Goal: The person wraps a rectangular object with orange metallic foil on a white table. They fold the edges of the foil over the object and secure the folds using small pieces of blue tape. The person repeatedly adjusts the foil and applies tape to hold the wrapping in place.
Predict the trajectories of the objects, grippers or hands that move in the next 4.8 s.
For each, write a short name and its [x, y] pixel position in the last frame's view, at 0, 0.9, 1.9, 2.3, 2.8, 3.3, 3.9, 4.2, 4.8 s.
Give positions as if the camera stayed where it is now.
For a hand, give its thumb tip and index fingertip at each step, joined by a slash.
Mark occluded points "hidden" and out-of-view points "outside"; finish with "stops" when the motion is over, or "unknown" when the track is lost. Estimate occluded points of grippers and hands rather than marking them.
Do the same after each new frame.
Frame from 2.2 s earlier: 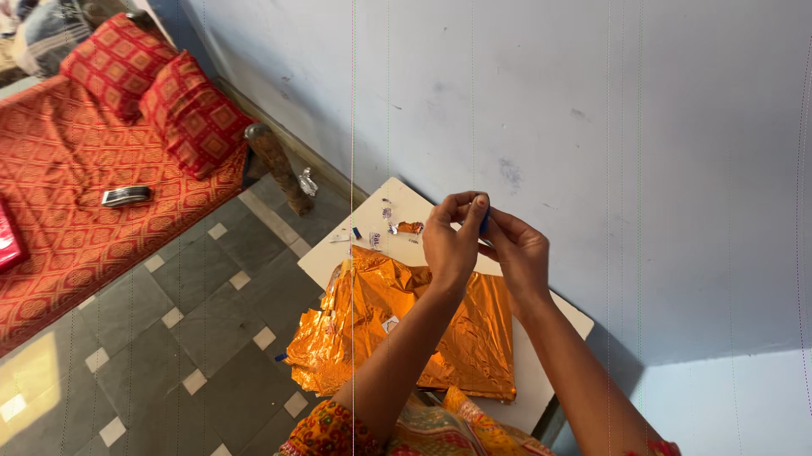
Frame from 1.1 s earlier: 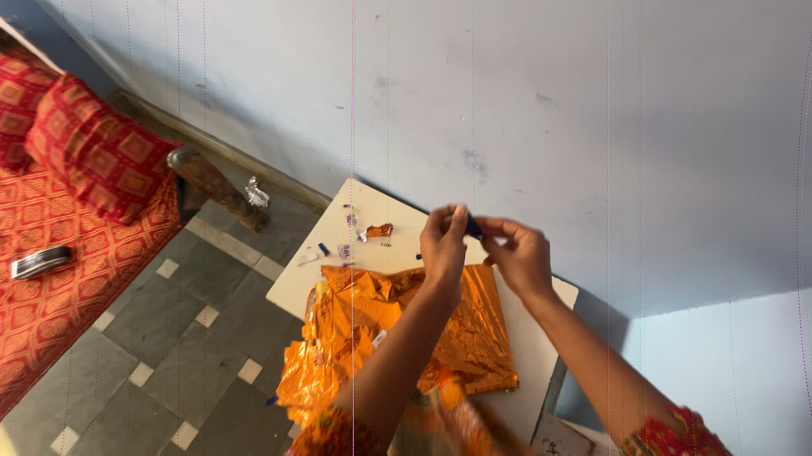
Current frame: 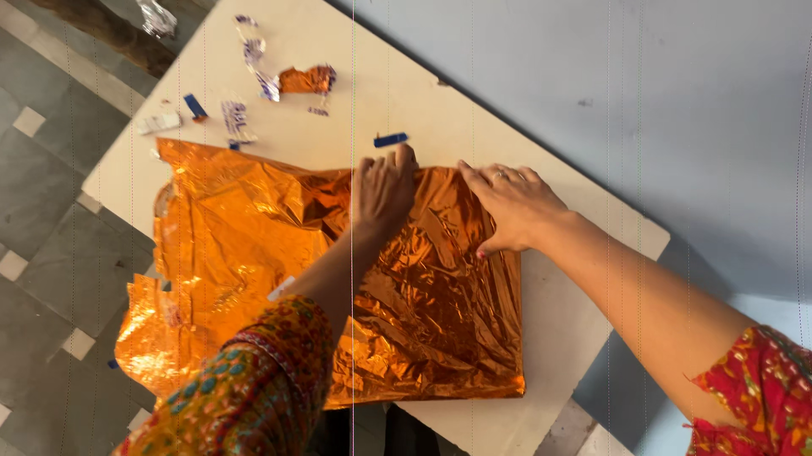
orange foil-wrapped flat box: [349, 281] [354, 290] [354, 289] [354, 286] [347, 289] [361, 310] [375, 309] [376, 313] [381, 290]
left hand: [410, 162]/[402, 160] [415, 152]/[409, 153] [416, 151]/[407, 153] [420, 164]/[414, 168] [419, 165]/[410, 165] [227, 194]/[221, 192] [193, 189]/[190, 197] [185, 186]/[185, 198] [120, 151]/[128, 156]
right hand: [479, 261]/[462, 159] [467, 256]/[462, 167] [465, 239]/[524, 147] [459, 233]/[523, 181] [456, 231]/[461, 176] [372, 261]/[354, 185] [342, 267]/[331, 189] [344, 268]/[331, 190] [374, 263]/[395, 201]

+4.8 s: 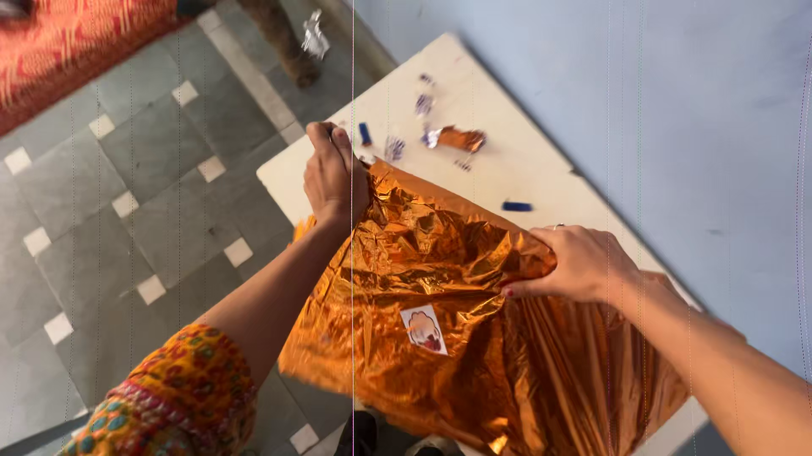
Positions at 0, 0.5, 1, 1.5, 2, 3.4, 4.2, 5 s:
orange foil-wrapped flat box: [482, 323] [571, 242] [582, 249] [608, 270] [600, 276] [577, 277] [604, 281] [604, 285]
left hand: [337, 129]/[333, 134] [293, 68]/[296, 77] [652, 106]/[629, 97] [649, 106]/[629, 99] outside [776, 165]/[738, 163] [771, 158]/[739, 149] outside
right hand: [510, 298]/[530, 248] [575, 252]/[627, 201] [606, 278]/[643, 181] outside/[811, 224] outside outside outside outside

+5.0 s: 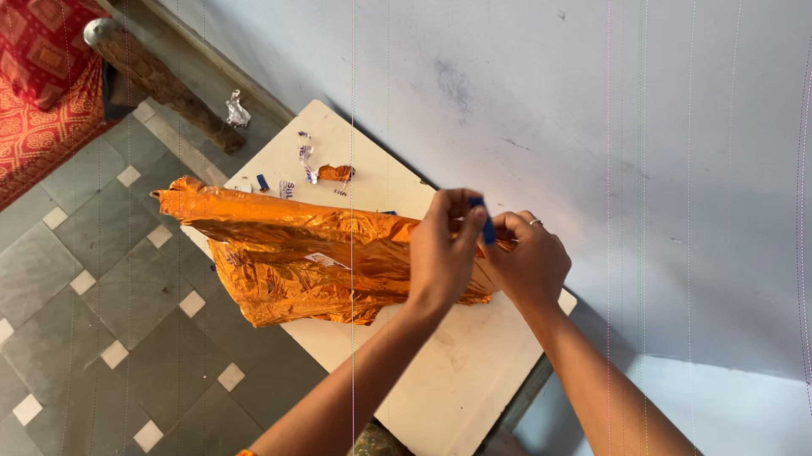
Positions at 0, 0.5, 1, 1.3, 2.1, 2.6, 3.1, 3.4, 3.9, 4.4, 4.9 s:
small piece of blue tape: [485, 222] [468, 227] [466, 232] [462, 237] [470, 228] [472, 233] [469, 240] [468, 236] [466, 233] [469, 242] [474, 252]
left hand: [478, 203]/[472, 194] [468, 218]/[467, 203] [471, 222]/[465, 207] [471, 228]/[463, 215] [480, 228]/[464, 199] [474, 231]/[462, 203] [472, 239]/[464, 210] [470, 234]/[462, 206] [473, 231]/[465, 193] [478, 232]/[473, 222] [478, 245]/[473, 232]
right hand: [480, 232]/[488, 232] [474, 229]/[482, 230] [474, 226]/[483, 232] [473, 226]/[482, 232] [481, 221]/[488, 231] [483, 217]/[492, 229] [482, 218]/[491, 231] [482, 217]/[493, 231] [485, 216]/[494, 231] stops

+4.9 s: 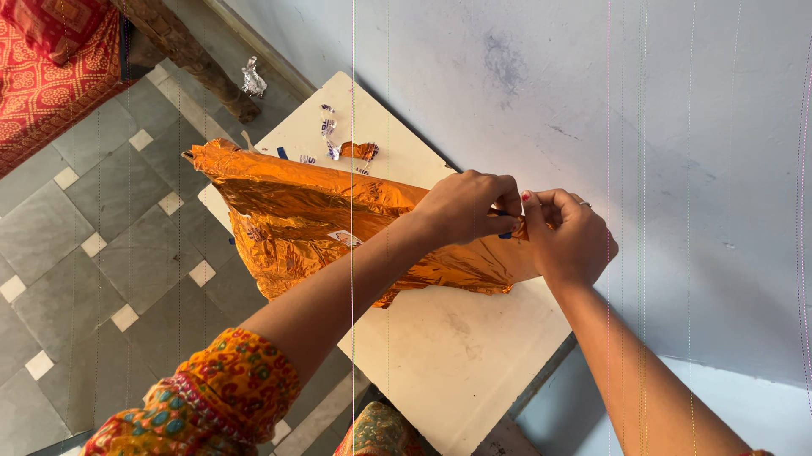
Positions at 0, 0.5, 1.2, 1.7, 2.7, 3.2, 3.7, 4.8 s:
orange foil-wrapped flat box: [383, 228] [385, 230] [392, 228] [393, 226] [387, 222] [395, 241] [371, 228] [370, 208]
small piece of blue tape: [505, 233] [505, 227] [505, 218] [506, 220] [501, 223] [510, 236] hidden [516, 190]
left hand: [510, 226]/[505, 213] [496, 242]/[497, 234] [514, 233]/[513, 188] [519, 237]/[510, 201] [486, 236]/[509, 176] [400, 233]/[396, 197] [385, 225]/[395, 181] [336, 187]/[335, 182]
right hand: [524, 194]/[529, 209] [523, 196]/[531, 210] [523, 196]/[532, 210] [530, 195]/[536, 208] [525, 194]/[535, 215] [535, 200]/[541, 214] [415, 231]/[433, 177] [427, 211]/[422, 178]

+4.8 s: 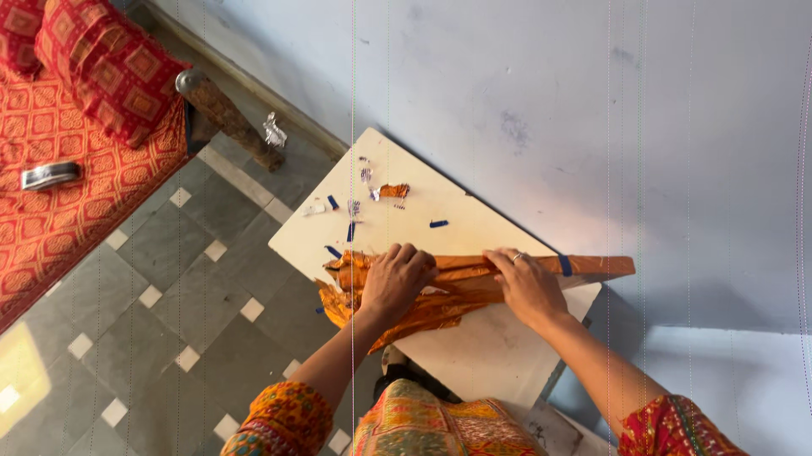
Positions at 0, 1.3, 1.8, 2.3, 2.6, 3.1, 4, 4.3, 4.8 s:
orange foil-wrapped flat box: [457, 285] [446, 301] [444, 298] [444, 299] [446, 296] [448, 296] [455, 297] stops
small piece of blue tape: [565, 265] [572, 286] [570, 283] [571, 284] [571, 279] [573, 283] [566, 279] stops
left hand: [433, 276]/[429, 271] [433, 269]/[425, 264] [420, 275]/[412, 271] [393, 277]/[391, 274] [391, 269]/[389, 269] [387, 269]/[383, 263] [437, 327]/[441, 266] [435, 332]/[441, 269] [436, 336]/[442, 268]
right hand: [497, 280]/[488, 255] [463, 282]/[466, 276] [461, 275]/[463, 268] [460, 275]/[465, 270] [460, 275]/[464, 271] [460, 278]/[466, 272] [487, 283]/[489, 275] [491, 281]/[490, 273] [489, 280]/[488, 267]

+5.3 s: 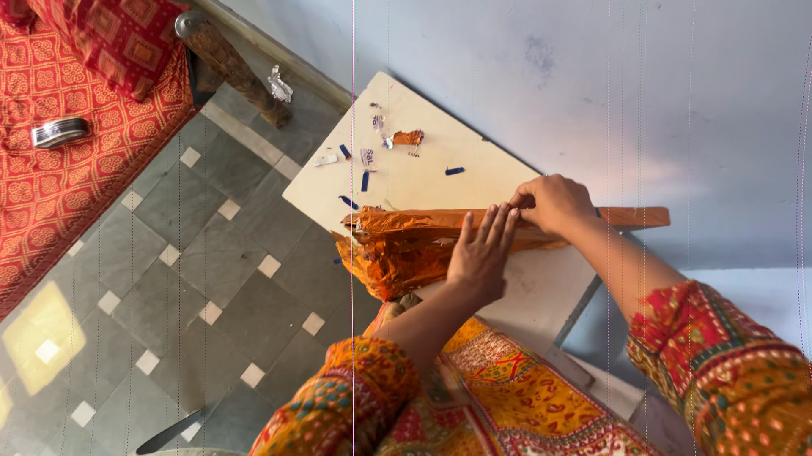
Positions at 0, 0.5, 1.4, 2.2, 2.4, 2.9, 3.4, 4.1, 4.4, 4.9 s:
left hand: [496, 273]/[514, 210] [494, 274]/[507, 207] [486, 225]/[470, 216] [480, 219]/[468, 211] [478, 219]/[465, 212] [479, 214]/[467, 209] [472, 210]/[464, 201] [428, 206]/[414, 206] [421, 208]/[412, 187] [487, 257]/[498, 202]
right hand: [518, 218]/[516, 208] [547, 220]/[537, 206] [545, 218]/[540, 208] [545, 218]/[543, 207] [545, 219]/[543, 208] [549, 211]/[535, 197] [505, 269]/[505, 197] [502, 271]/[503, 196] [503, 271]/[508, 196] [503, 263]/[509, 192]

